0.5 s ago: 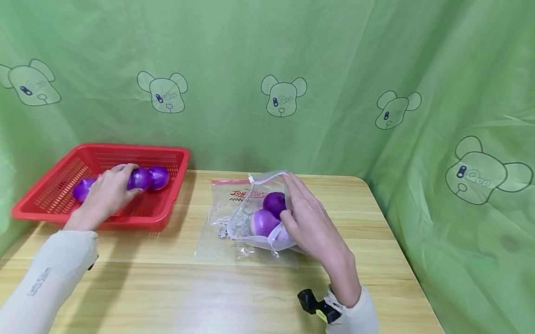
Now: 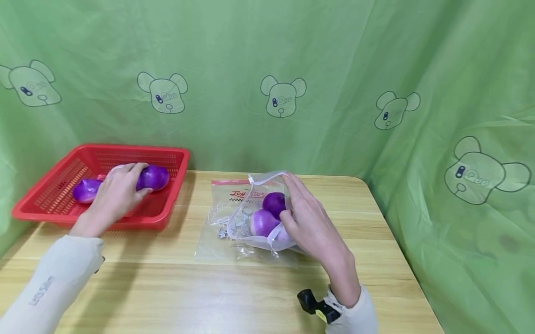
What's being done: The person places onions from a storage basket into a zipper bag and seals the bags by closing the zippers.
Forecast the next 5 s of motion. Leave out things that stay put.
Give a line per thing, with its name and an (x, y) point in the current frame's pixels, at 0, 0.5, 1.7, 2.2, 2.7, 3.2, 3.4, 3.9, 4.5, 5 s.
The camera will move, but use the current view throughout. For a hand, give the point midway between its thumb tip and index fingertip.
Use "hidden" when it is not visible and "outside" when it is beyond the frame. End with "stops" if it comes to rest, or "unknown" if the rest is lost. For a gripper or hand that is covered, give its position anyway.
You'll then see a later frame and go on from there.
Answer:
purple onion: (148, 178) (161, 175) (230, 185) (266, 199) (263, 200) (262, 192) (282, 192) stops
clear bag with white zipper: (264, 214) hidden (265, 214) (272, 219) (270, 220) (266, 216) (267, 214) (274, 208) (285, 211) (291, 214)
left hand: (165, 177) (177, 175) (245, 191) (279, 204) (276, 204) (268, 204) (261, 199) (254, 214) (254, 205) (263, 210)

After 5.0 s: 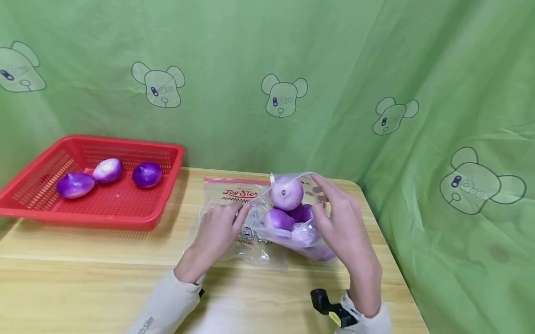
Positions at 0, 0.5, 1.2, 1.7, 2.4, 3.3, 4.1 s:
left hand: (260, 212) (259, 208) (221, 186) (198, 179) (184, 174) (174, 174) (169, 178)

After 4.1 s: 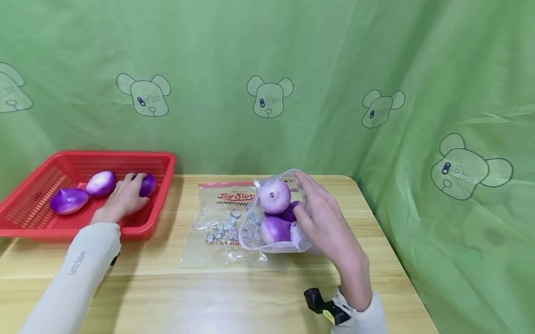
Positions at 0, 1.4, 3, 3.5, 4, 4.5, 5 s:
purple onion: (145, 185) (136, 189) (144, 180) (158, 178) (178, 182) (193, 192) (205, 196)
left hand: (163, 185) (160, 186) (162, 179) (175, 178) (195, 183) (209, 192) (222, 198)

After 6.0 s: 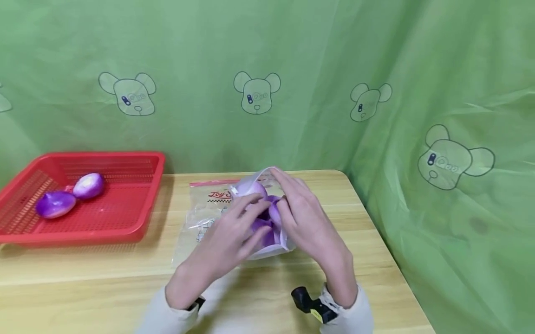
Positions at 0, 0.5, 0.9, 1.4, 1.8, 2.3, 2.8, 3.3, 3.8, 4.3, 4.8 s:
clear bag with white zipper: (267, 216) (267, 224) (284, 205) (278, 191) (247, 206) (248, 200) (252, 201) (228, 213) (222, 216) (233, 213) (293, 228)
left hand: (283, 213) (255, 202) (257, 179) (236, 155) (216, 185) (214, 191) (220, 193) (220, 192) (200, 183) (193, 181) (229, 196)
right hand: (288, 182) (293, 186) (325, 232) (360, 172) (314, 163) (212, 186) (220, 188) (232, 186) (273, 174) (330, 172) (385, 165)

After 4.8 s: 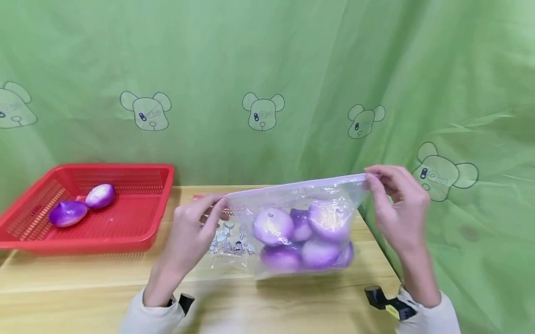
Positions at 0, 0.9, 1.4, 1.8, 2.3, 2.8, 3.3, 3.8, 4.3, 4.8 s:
clear bag with white zipper: (302, 227) (324, 222) stops
Toy Story bag with red zipper: (229, 237) (229, 237) (229, 237) (219, 231) (227, 202) (179, 221) (227, 244) (229, 235) (195, 233) (182, 227)
left hand: (242, 201) (229, 253) (225, 258) (227, 249) (219, 208) (194, 206) (211, 237) (224, 232) (235, 219) (238, 222)
right hand: (381, 174) (334, 177) (278, 222) (273, 216) (268, 187) (219, 232) (233, 251) (228, 239) (223, 227) (229, 224)

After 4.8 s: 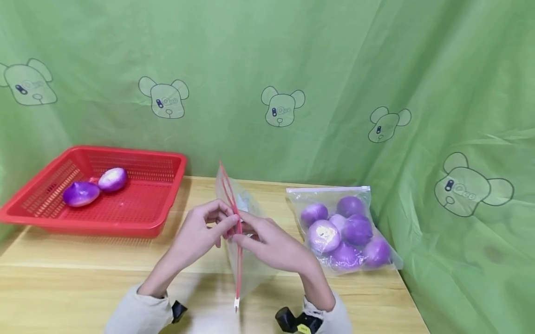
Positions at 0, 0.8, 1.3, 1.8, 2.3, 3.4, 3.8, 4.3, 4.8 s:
purple onion: (81, 194) (81, 194) (81, 194) (81, 194) (81, 194) (87, 190) (85, 192) (89, 193) (95, 184)
Toy Story bag with red zipper: (247, 239) (247, 235) (241, 211) (245, 221) (244, 226) (250, 226) (252, 227) (255, 227) (256, 226)
left hand: (251, 219) (242, 211) (207, 199) (224, 206) (220, 201) (105, 190) (102, 190) (107, 192) (113, 181)
right hand: (242, 221) (250, 213) (285, 201) (266, 200) (257, 199) (262, 202) (263, 202) (268, 201) (269, 199)

